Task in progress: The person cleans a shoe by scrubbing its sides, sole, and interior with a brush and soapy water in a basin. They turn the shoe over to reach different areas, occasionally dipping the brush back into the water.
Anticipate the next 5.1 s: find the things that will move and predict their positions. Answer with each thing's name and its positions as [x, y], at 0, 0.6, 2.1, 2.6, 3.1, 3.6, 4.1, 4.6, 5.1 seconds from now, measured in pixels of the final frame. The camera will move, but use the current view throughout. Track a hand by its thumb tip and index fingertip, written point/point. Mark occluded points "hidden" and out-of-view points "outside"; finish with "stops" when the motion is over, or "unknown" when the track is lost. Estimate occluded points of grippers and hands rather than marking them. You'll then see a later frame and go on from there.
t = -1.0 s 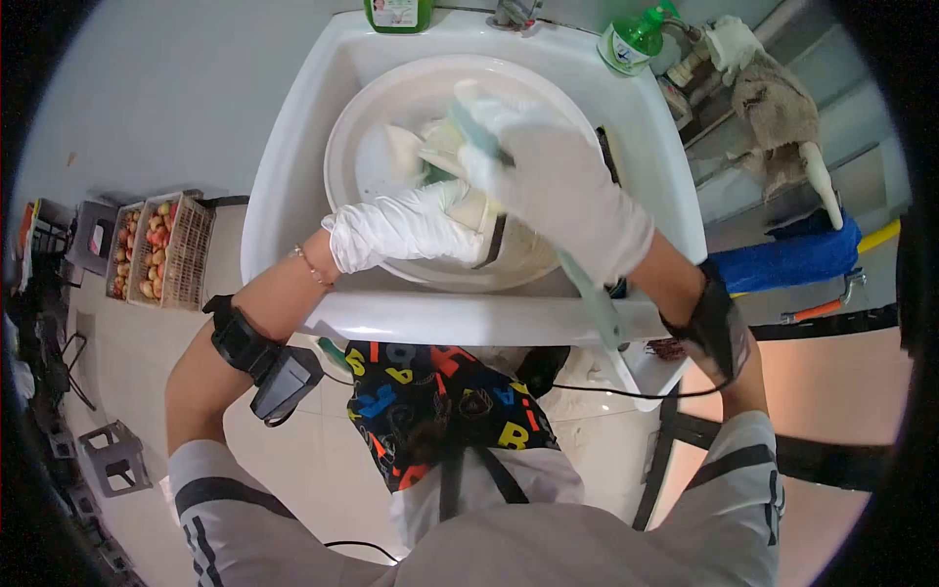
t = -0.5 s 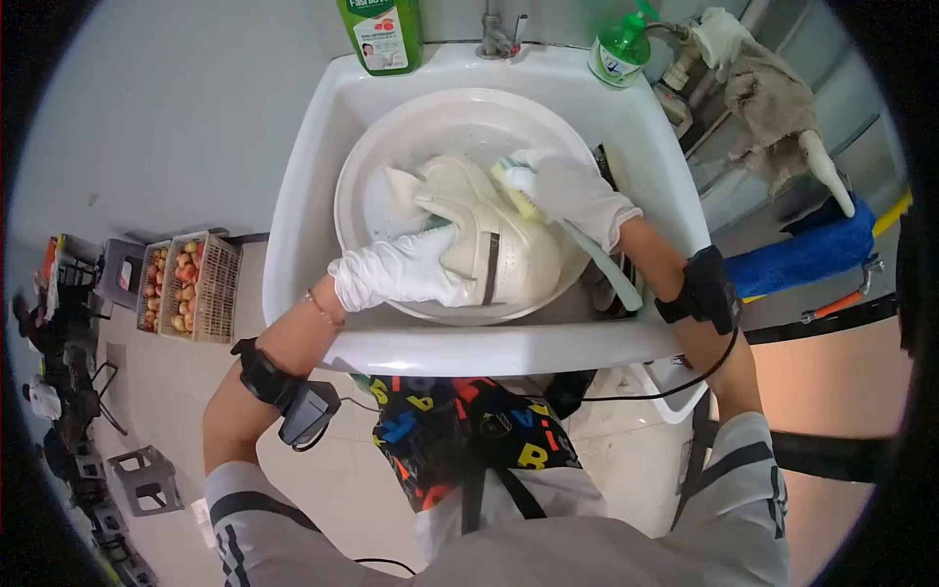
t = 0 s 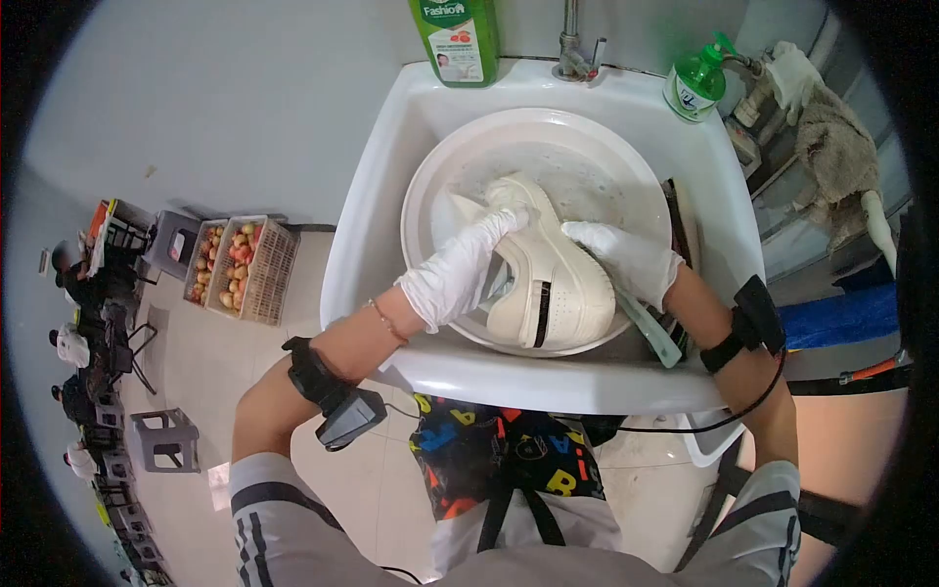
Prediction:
cream white sneaker: [540, 267] [545, 240] [571, 200] [566, 206] [580, 190] [584, 199] [585, 190] [579, 196] [606, 176]
pale green scrub brush: [628, 301] [624, 313] [645, 224] [635, 228] [651, 215] [654, 221] [660, 217] [653, 216] [679, 227]
left hand: [517, 211]/[535, 211] [529, 201]/[541, 203] [518, 199]/[519, 205] [529, 189]/[534, 191] [530, 178]/[521, 182] [516, 175]/[524, 175] [524, 187]/[525, 188] [517, 191]/[520, 185] [454, 127]/[472, 129]
right hand: [565, 236]/[547, 243] [561, 203]/[541, 205] [593, 177]/[589, 145] [579, 176]/[578, 148] [604, 165]/[602, 137] [607, 163]/[595, 152] [609, 166]/[604, 150] [603, 163]/[602, 136] [651, 136]/[623, 123]

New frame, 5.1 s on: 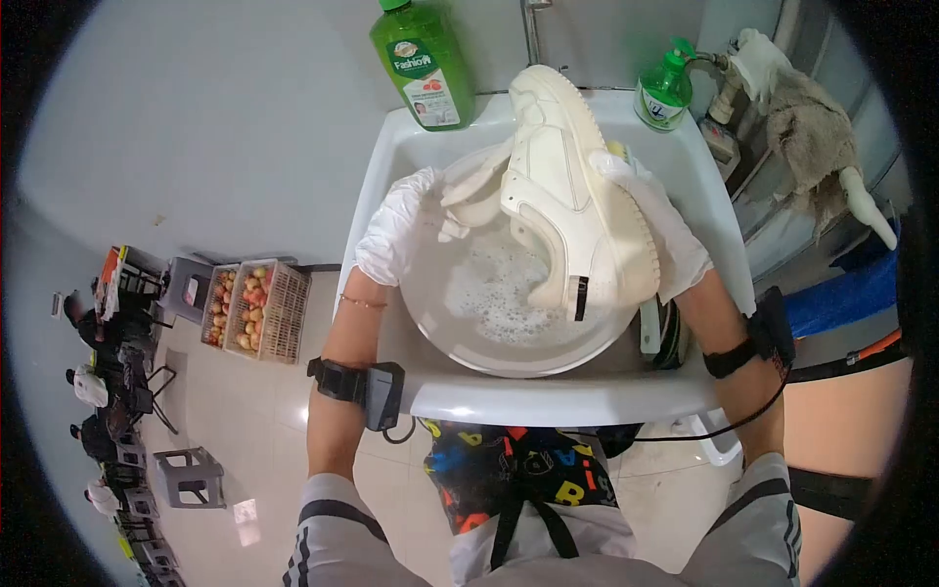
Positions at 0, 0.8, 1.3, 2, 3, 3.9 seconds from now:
cream white sneaker: [572, 203] [576, 204] [568, 200] [501, 251] hidden hidden
pale green scrub brush: [643, 242] [645, 242] [642, 244] [590, 286] [563, 254] [613, 299]
left hand: [431, 174]/[449, 173] [524, 250]/[518, 228] [531, 265]/[537, 264] unknown
right hand: [603, 162]/[581, 151] [616, 160]/[589, 145] [604, 165]/[577, 156] [539, 205]/[533, 196] [530, 239]/[520, 184] [566, 282]/[570, 253]

